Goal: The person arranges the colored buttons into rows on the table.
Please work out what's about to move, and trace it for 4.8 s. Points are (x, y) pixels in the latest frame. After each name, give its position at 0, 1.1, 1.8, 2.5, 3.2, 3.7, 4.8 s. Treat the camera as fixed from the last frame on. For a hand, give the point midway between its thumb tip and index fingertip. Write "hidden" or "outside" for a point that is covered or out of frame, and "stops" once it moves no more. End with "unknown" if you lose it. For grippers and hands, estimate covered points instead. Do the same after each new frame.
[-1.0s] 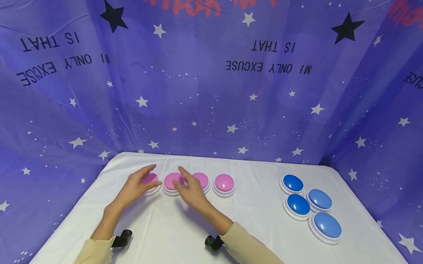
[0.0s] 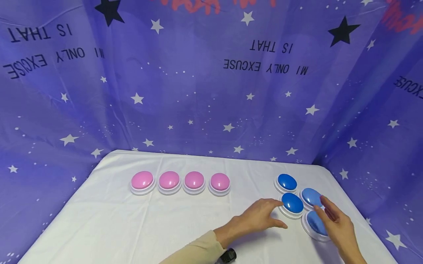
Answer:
light blue button: (317, 224) (321, 225) (322, 225) (317, 219) (267, 199) (232, 199) (223, 207)
left hand: (285, 216) (317, 233) (319, 227) (314, 218) (264, 199) (230, 199) (218, 207)
right hand: (318, 202) (326, 228) (326, 228) (324, 222) (272, 201) (236, 201) (226, 210)

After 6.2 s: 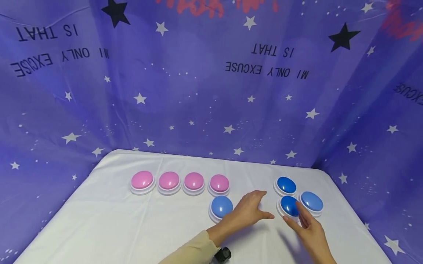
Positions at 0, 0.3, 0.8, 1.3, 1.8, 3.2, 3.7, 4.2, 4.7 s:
dark blue button: (290, 207) (290, 207) (291, 207) (291, 207) (290, 207) (249, 196) (206, 197) (191, 201) (189, 206)
left hand: (270, 205) (280, 208) (284, 209) (287, 212) (288, 209) (247, 199) (203, 200) (186, 204) (185, 210)
right hand: (290, 210) (298, 212) (297, 211) (298, 212) (298, 213) (255, 199) (212, 199) (194, 203) (192, 207)

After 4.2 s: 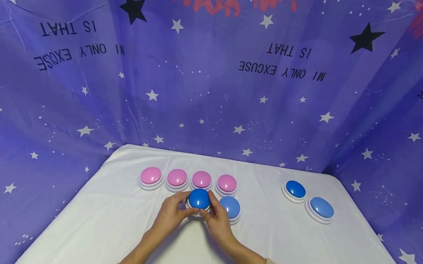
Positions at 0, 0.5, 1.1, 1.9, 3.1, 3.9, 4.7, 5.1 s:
left hand: (194, 203) (193, 208) (192, 208) (215, 193) (278, 192) (287, 190) stops
right hand: (202, 202) (200, 206) (200, 207) (224, 196) (303, 192) (300, 192) (300, 191) (299, 188)

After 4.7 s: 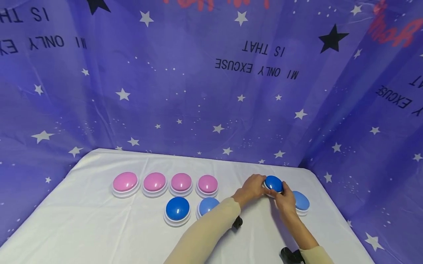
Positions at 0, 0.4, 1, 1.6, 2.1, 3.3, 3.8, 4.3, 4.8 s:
dark blue button: (273, 185) (272, 182) (260, 183) (224, 193) (184, 197) (140, 214) stops
left hand: (269, 188) (267, 187) (255, 188) (220, 197) (179, 202) (134, 219) (132, 222) (134, 218) (176, 199)
right hand: (279, 187) (278, 184) (265, 184) (229, 192) (189, 196) (145, 212) (144, 214) (145, 213) (190, 200)

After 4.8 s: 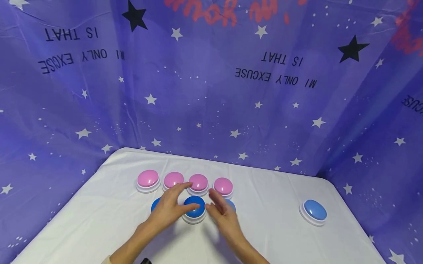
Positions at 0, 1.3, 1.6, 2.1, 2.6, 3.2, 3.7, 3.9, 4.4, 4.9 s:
light blue button: (314, 211) (314, 211) (314, 211) (313, 209) (314, 211) (313, 205) (293, 200) (284, 199) (257, 197) (219, 197)
left hand: (195, 196) (294, 201) (300, 207) (308, 213) (309, 213) (308, 207) (288, 205) (279, 202) (252, 200) (211, 200)
right hand: (208, 198) (332, 213) (329, 214) (324, 215) (323, 215) (324, 209) (302, 204) (293, 202) (265, 199) (223, 199)

